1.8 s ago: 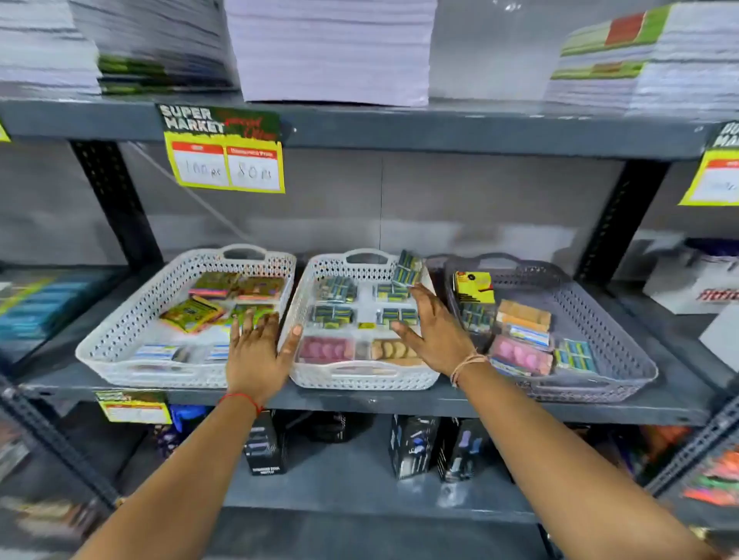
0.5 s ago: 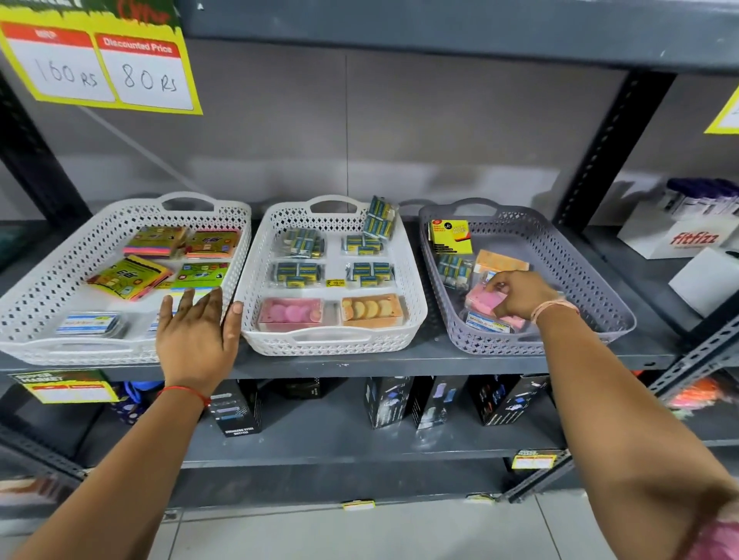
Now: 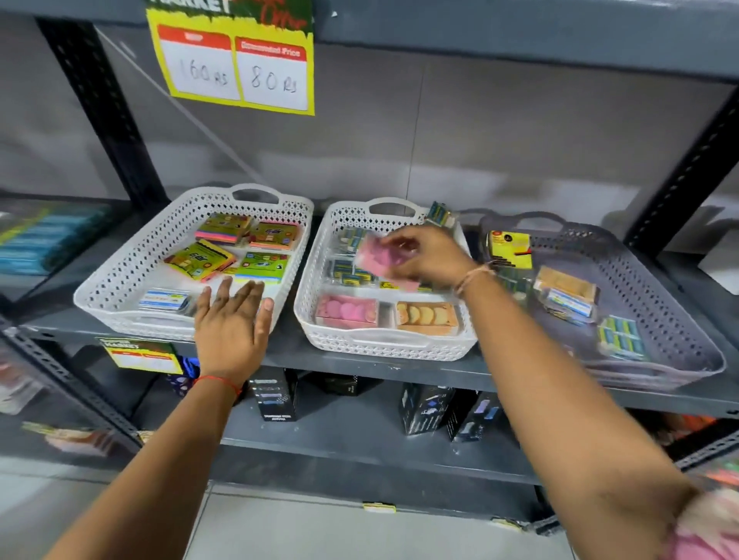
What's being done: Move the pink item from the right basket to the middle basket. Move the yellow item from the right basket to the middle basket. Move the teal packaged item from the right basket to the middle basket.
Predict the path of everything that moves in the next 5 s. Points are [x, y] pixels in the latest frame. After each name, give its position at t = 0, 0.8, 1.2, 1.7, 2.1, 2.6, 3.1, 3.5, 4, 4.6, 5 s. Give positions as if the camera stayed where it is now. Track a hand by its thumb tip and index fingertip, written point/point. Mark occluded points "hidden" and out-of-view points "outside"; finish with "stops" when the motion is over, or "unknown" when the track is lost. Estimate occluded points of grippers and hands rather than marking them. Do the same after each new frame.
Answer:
pink box of oval items: [385, 261] [348, 297] stops
yellow-orange box of oval items: [566, 285] [566, 285] [556, 279] [553, 279] [554, 237] [421, 308] stops
teal striped packet: [515, 286] [515, 286] [515, 286] [515, 286] [515, 286] [515, 286] [515, 286] [505, 286] [513, 284] [354, 242] [346, 265]
left hand: [268, 300]/[254, 291] [302, 297]/[271, 290] [306, 296]/[277, 291] [302, 296]/[277, 287] [306, 294]/[276, 288] [316, 297]/[285, 293] [318, 298]/[286, 294] [313, 296]/[286, 290] [315, 295]/[286, 291] [323, 299]/[298, 295] [325, 298]/[301, 290]
right hand: [386, 280]/[380, 244] [403, 279]/[408, 236] [570, 276]/[559, 261] [564, 278]/[561, 273] [548, 249]/[553, 227] [430, 326]/[416, 299] [514, 284]/[507, 237] [522, 293]/[501, 280] [530, 299]/[513, 269] [351, 266]/[360, 243] [342, 282]/[352, 254]

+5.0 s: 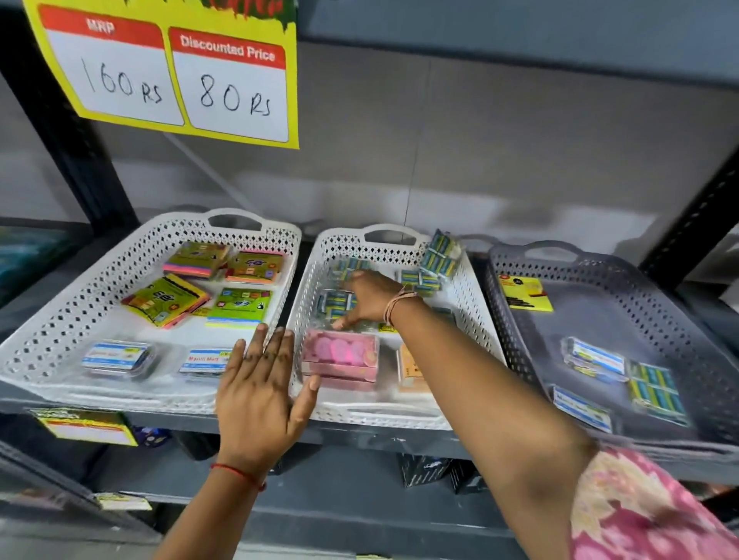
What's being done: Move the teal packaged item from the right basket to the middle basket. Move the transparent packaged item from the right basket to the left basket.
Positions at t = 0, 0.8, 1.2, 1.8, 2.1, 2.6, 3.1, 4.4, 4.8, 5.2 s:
teal striped packet: [657, 393] [621, 390] [543, 363] [418, 319] [419, 317] [427, 317] stops
clear pin box with blue label: [596, 359] [596, 359] [596, 359] [596, 359] [596, 359] [585, 358] [424, 267] [109, 346] stops
left hand: [312, 360]/[283, 342] [431, 389]/[389, 355] [420, 387]/[382, 353] [334, 366]/[303, 341] [335, 367]/[303, 340] [335, 370]/[301, 346] [242, 363]/[214, 331] [3, 358]/[20, 331] [242, 341]/[243, 302] [390, 397]/[374, 359]
right hand: [333, 326]/[344, 290] [605, 379]/[619, 376] [672, 346]/[702, 325] [440, 326]/[414, 308] [438, 333]/[409, 296] [607, 381]/[590, 349] [421, 292]/[439, 272] [102, 339]/[130, 282] [315, 305]/[341, 256] [541, 359]/[541, 332]

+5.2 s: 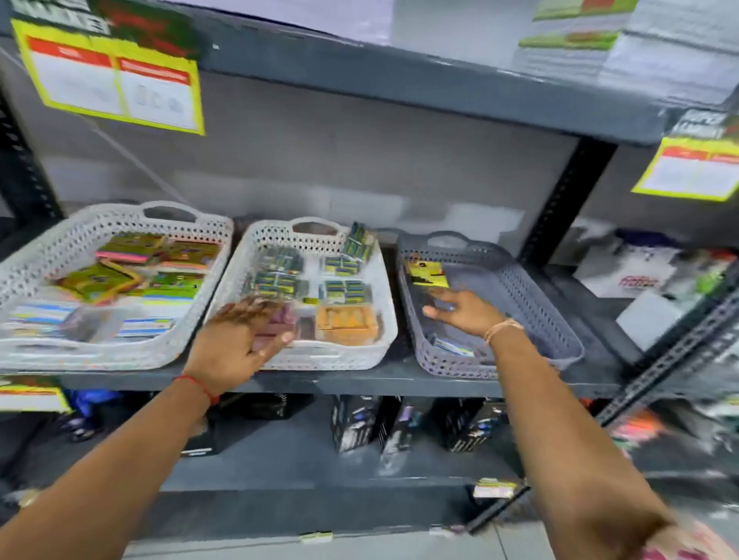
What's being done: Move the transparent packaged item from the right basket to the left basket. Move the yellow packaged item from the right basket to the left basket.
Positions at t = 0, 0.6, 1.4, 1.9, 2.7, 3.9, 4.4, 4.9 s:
clear pin box with blue label: [453, 348] [447, 320] [113, 291] [128, 313] [135, 311] stops
bright yellow sticky note pack: [426, 274] [426, 274] [426, 274] [426, 274] [423, 272] [159, 256] [159, 288] [168, 278]
left hand: [294, 330]/[291, 316] [290, 331]/[280, 305] outside outside [271, 320]/[254, 308] [24, 307]/[20, 296] [22, 306]/[28, 298] [155, 295]/[148, 266]
right hand: [424, 312]/[429, 296] [449, 341]/[452, 317] [128, 315]/[149, 299] [122, 338]/[132, 286] [426, 292]/[416, 278] [175, 282]/[169, 251] [170, 306]/[159, 280] [257, 257]/[256, 220]

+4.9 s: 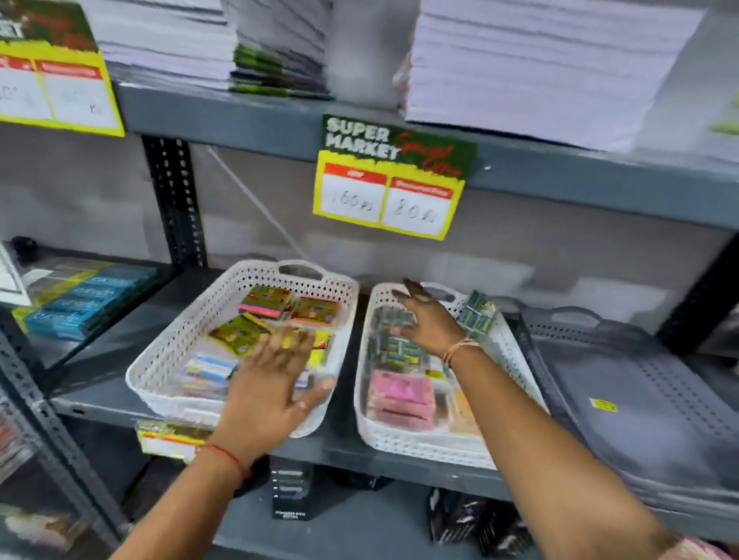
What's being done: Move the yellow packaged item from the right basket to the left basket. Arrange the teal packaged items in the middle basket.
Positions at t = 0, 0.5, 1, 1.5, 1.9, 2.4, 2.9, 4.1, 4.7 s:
teal striped packet: [477, 312] [477, 312] [477, 312] [477, 312] [465, 318] [450, 325] [450, 330] [456, 331] [456, 331]
teal striped packet: [393, 319] [400, 323] [397, 321] [395, 319] [408, 320] [408, 320] [411, 316] [401, 323] [401, 323]
left hand: [333, 374]/[310, 335] [395, 401]/[361, 376] [395, 401]/[364, 372] [395, 401]/[365, 370] [396, 401]/[364, 371] [397, 402]/[367, 369] [405, 314]/[395, 292] [396, 374]/[408, 335] [403, 433]/[411, 377]
right hand: [394, 328]/[393, 289] [408, 328]/[418, 316] [379, 322]/[397, 314] [407, 329]/[386, 309] [469, 323]/[459, 313] [449, 343]/[444, 323] [457, 354]/[446, 315] [470, 386]/[454, 348] [492, 447]/[472, 384]

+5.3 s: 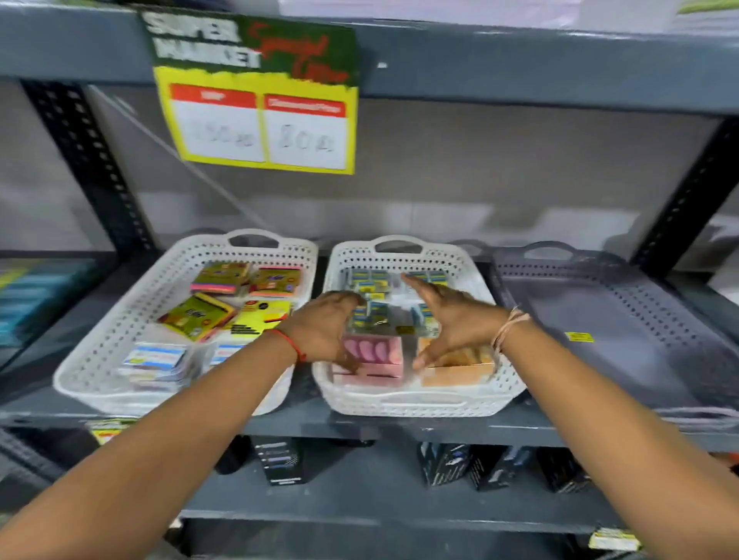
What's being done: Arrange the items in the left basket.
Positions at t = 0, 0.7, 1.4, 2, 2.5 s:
clear pin box with blue label: [155, 359] [174, 358] [168, 361] stops
clear pin box with blue label: [226, 353] [220, 358] [178, 360] stops
olive-yellow multicolour sticky note pack: [196, 316] [196, 316] [172, 320] [202, 320] [202, 319]
left hand: [365, 369]/[365, 296] [156, 387]/[184, 344] [153, 299]/[180, 292] [126, 247]/[184, 288] [123, 252]/[182, 294]
right hand: [412, 367]/[399, 271] [236, 389]/[242, 334] [169, 277]/[213, 255] [221, 256]/[237, 307] [211, 257]/[230, 292]

